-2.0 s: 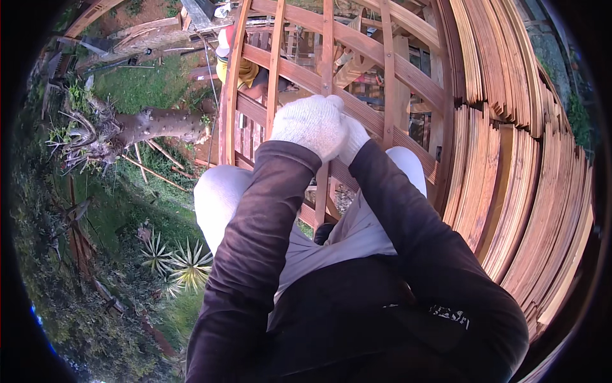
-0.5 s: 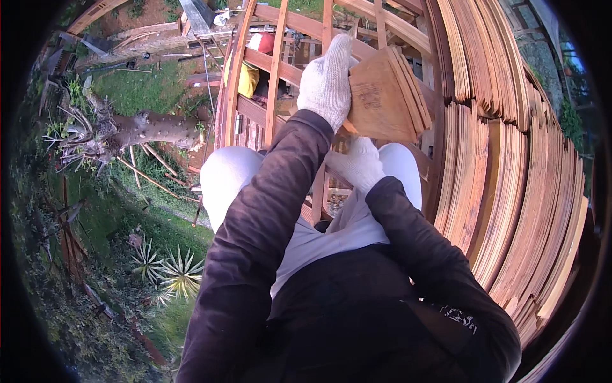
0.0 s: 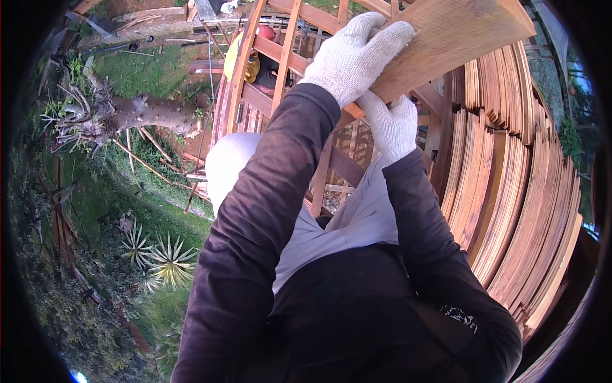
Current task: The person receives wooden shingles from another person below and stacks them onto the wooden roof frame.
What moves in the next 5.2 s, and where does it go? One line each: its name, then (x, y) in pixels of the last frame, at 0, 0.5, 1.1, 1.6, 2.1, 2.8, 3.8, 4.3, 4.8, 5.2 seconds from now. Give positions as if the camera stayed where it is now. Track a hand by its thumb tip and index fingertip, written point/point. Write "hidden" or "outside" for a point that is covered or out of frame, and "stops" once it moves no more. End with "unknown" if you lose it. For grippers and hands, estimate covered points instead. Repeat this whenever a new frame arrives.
bundle of wooden shingles: (430, 48) (350, 74) (334, 87) (338, 90) (342, 96) (345, 97) (356, 99) (374, 86) (495, 147) (531, 230)
left hand: (399, 52)/(387, 18) (348, 8)/(348, 4) outside outside outside outside (329, 1)/outside (332, 2)/(347, 8) (367, 30)/(363, 39) (357, 40)/(353, 48)
right hand: (360, 90)/(366, 87) (336, 95)/(372, 53) (324, 145)/(335, 119) (329, 147)/(343, 117) (326, 147)/(342, 119) (330, 144)/(342, 121) (337, 143)/(346, 125) (380, 147)/(369, 126) (468, 185)/(462, 171) (514, 238)/(511, 225)

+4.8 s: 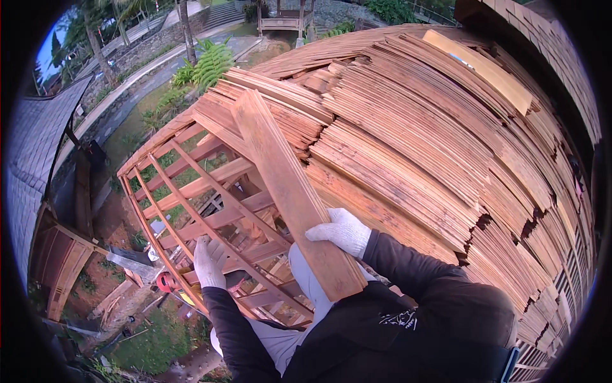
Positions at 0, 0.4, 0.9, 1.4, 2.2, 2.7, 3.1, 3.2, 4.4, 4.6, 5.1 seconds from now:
bundle of wooden shingles: (292, 191) (386, 152) (517, 193) (507, 217) hidden hidden hidden hidden hidden hidden hidden
bundle of wooden shingles: hidden hidden hidden hidden (192, 253) (196, 250) (200, 245) (204, 244) (231, 252) (234, 267) (191, 253)
left hand: (196, 240)/(205, 238) (205, 241)/(212, 243) (208, 251)/(209, 254) (211, 248)/(213, 250) (142, 294)/(145, 286) (161, 268)/(164, 262) (170, 259)/(174, 253) (171, 257)/(175, 250) (224, 252)/(243, 244) (223, 257)/(244, 245) (192, 248)/(208, 239)
right hand: (307, 235)/(304, 227) (378, 187)/(374, 179) (520, 187)/(517, 186) (514, 218)/(511, 229) (262, 255)/(255, 228) (221, 250)/(204, 230) (212, 248)/(209, 237) (215, 249)/(212, 240) (267, 245)/(271, 224) (285, 273)/(285, 257) (314, 302)/(289, 264)

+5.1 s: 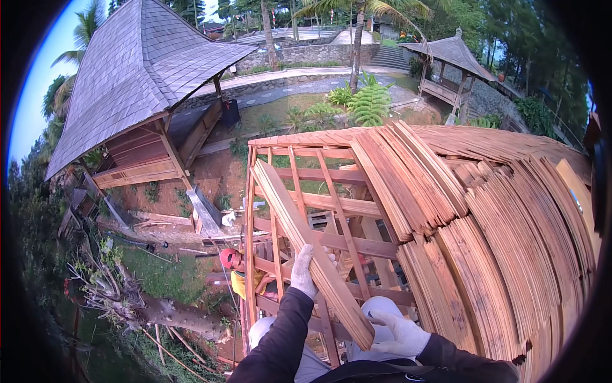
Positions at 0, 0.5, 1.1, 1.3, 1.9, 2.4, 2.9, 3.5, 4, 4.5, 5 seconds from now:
bundle of wooden shingles: (311, 251) (321, 235) (551, 284) (561, 318) hidden hidden hidden hidden hidden hidden hidden
bundle of wooden shingles: hidden hidden hidden hidden (306, 243) (306, 243) (306, 243) (300, 259) (316, 253) (350, 238) (303, 248)
left hand: (304, 246)/(319, 249) (331, 259)/(308, 243) (317, 253)/(320, 250) (316, 255)/(318, 254) (325, 260)/(324, 258) (319, 250)/(318, 246) (250, 233)/(255, 235) (256, 232)/(259, 232) (298, 234)/(289, 225) (348, 270)/(338, 250) (290, 235)/(293, 230)
right hand: (370, 349)/(374, 310) (328, 303)/(346, 277) (502, 298)/(511, 287) (552, 318)/(554, 315) unknown

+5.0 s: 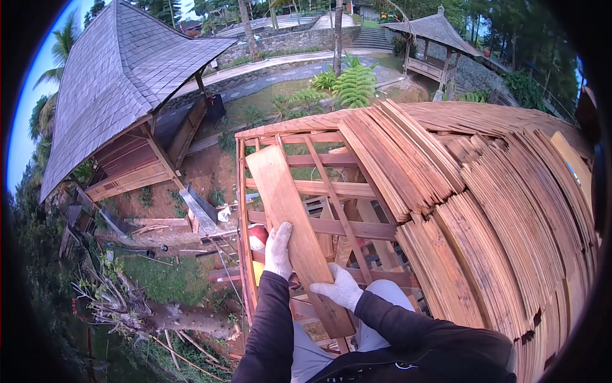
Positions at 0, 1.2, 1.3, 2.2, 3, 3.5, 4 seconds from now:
bundle of wooden shingles: (298, 237) (554, 326) (550, 323) hidden hidden hidden hidden
left hand: (283, 226)/(286, 220) (302, 240)/(303, 246) (298, 240)/(301, 244) (321, 252)/(313, 247) (352, 255)/(345, 258) (362, 309)/(353, 305) (362, 315)/(350, 310)

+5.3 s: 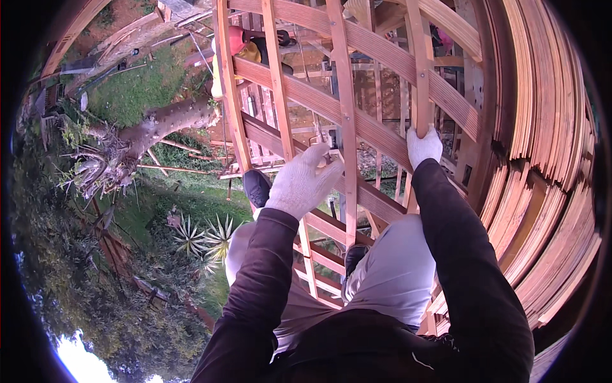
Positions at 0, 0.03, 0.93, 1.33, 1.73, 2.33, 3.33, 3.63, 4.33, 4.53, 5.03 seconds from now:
left hand: (341, 166)/(327, 150) (334, 164)/(321, 149) (304, 150)/(298, 145) (291, 119)/(281, 101) (293, 162)/(270, 108) (342, 186)/(316, 136) (380, 251)/(373, 242) (379, 253)/(378, 244) (383, 254)/(384, 239) (383, 254)/(383, 238) (384, 250)/(384, 234)

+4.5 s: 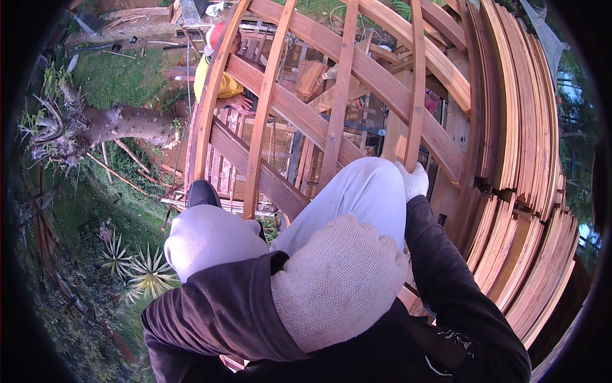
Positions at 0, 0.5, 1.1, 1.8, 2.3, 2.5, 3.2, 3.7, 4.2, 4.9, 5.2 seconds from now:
left hand: (387, 287)/(386, 265) (385, 283)/(386, 261) (385, 285)/(384, 264) (378, 286)/(393, 255) (367, 263)/(368, 223) (366, 263)/(365, 221) (356, 275)/(357, 233) (360, 265)/(359, 228) (358, 258)/(351, 226) stops
right hand: (396, 162)/(403, 164) (396, 162)/(403, 164) (395, 162)/(403, 164) (391, 161)/(397, 163) (392, 154)/(401, 151) (398, 150)/(413, 146) (248, 135)/(254, 119) (258, 149)/(260, 129) (262, 159)/(260, 139) (265, 144)/(262, 134) (263, 141)/(260, 126)

